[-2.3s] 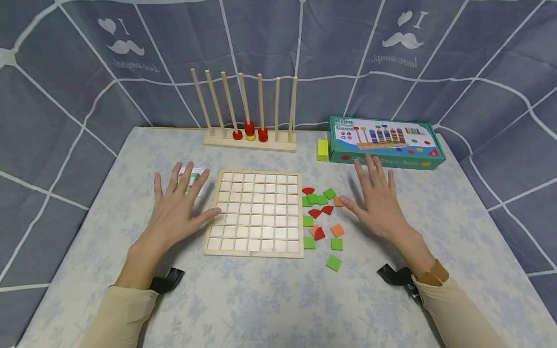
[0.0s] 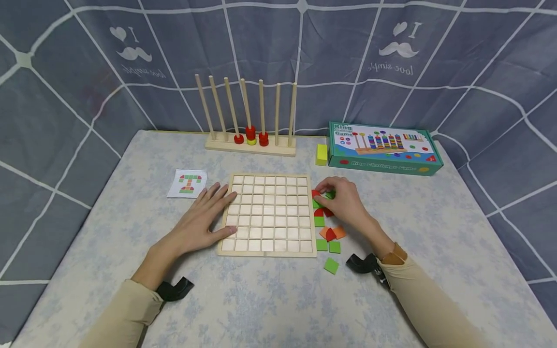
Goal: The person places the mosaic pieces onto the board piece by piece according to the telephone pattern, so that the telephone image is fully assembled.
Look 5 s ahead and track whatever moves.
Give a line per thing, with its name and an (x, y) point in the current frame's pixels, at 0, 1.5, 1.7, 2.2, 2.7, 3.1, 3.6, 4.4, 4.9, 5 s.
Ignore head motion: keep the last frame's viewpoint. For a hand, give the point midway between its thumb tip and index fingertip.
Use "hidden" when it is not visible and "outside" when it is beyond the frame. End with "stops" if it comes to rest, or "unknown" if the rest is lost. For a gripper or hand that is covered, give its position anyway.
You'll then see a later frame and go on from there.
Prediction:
red quarter-circle tile: (316, 193) (290, 190) stops
green square tile: (331, 194) (331, 194) (331, 194) (331, 194) (332, 195) (331, 195) (302, 197) (291, 200) stops
right hand: (313, 195) (288, 190) (289, 190) (321, 181) (329, 195) (327, 191) (299, 193) (287, 198) (296, 193) (301, 193)

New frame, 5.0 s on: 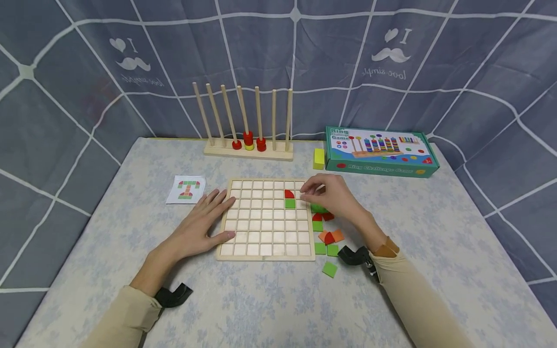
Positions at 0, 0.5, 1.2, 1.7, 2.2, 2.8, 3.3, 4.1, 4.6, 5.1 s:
green square tile: (322, 210) (324, 206) (312, 195) (285, 190) (278, 193) stops
green square tile: (322, 209) (322, 209) (322, 209) (322, 209) (322, 209) (322, 209) (322, 209) (324, 204) (321, 194) (279, 191)
right hand: (299, 196) (316, 205) (307, 197) (278, 192) (271, 195) (276, 194) (307, 196) (319, 205) (314, 195) (272, 192)

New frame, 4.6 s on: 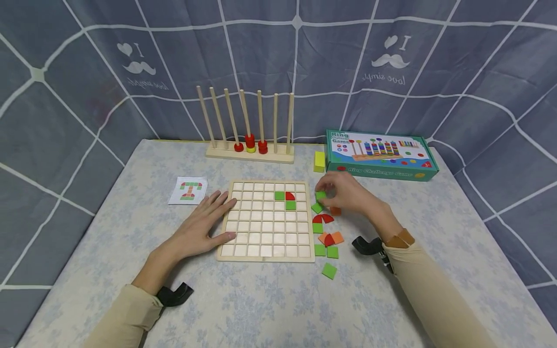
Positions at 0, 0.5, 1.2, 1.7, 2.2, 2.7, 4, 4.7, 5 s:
green square tile: (321, 196) (280, 192) (268, 195) stops
green square tile: (317, 208) (317, 208) (317, 208) (317, 208) (317, 208) (317, 206) (262, 192) (258, 195) (258, 195)
right hand: (314, 197) (273, 194) (262, 197) (267, 193) (304, 197) (314, 207) (259, 194) (264, 195) (287, 191)

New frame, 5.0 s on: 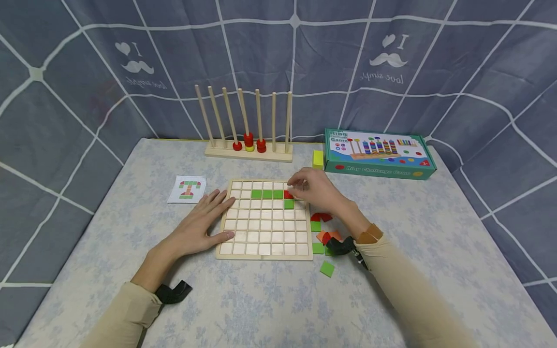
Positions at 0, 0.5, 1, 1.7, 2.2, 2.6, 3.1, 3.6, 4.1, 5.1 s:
orange square tile: (334, 209) (334, 209) (333, 206) (276, 199) (266, 203) stops
red quarter-circle tile: (326, 217) (326, 217) (326, 217) (326, 217) (326, 217) (326, 217) (326, 217) (325, 216) (326, 214) (249, 188)
right hand: (286, 190) (319, 200) (326, 208) (269, 201) (259, 205) (272, 203) (307, 205) (318, 216) (320, 217) (246, 186)

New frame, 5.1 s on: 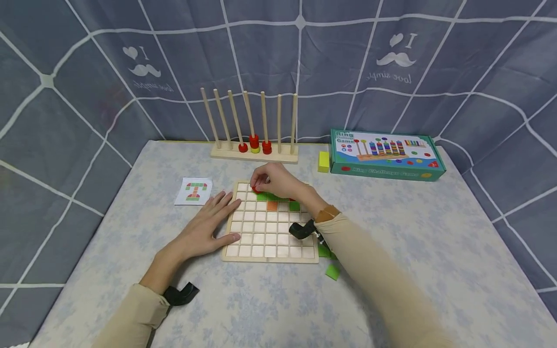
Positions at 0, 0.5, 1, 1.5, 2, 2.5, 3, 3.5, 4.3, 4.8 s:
red quarter-circle tile: (321, 219) (321, 219) (321, 219) (321, 219) (321, 219) (321, 219) (324, 218) (305, 217) (281, 226) (281, 227)
right hand: (251, 188) (243, 191) (243, 197) (250, 199) (301, 201) (316, 220) (319, 220) (304, 215) (282, 230) (299, 219)

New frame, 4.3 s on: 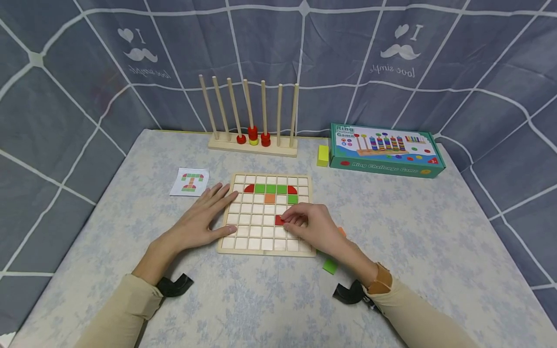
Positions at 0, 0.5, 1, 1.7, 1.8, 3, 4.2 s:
green square tile: (320, 224) (320, 224) (319, 223) (321, 212) (317, 209) (247, 198) (247, 199)
right hand: (280, 224) (298, 213) (315, 221) (316, 216) (312, 213) (241, 200) (288, 191)

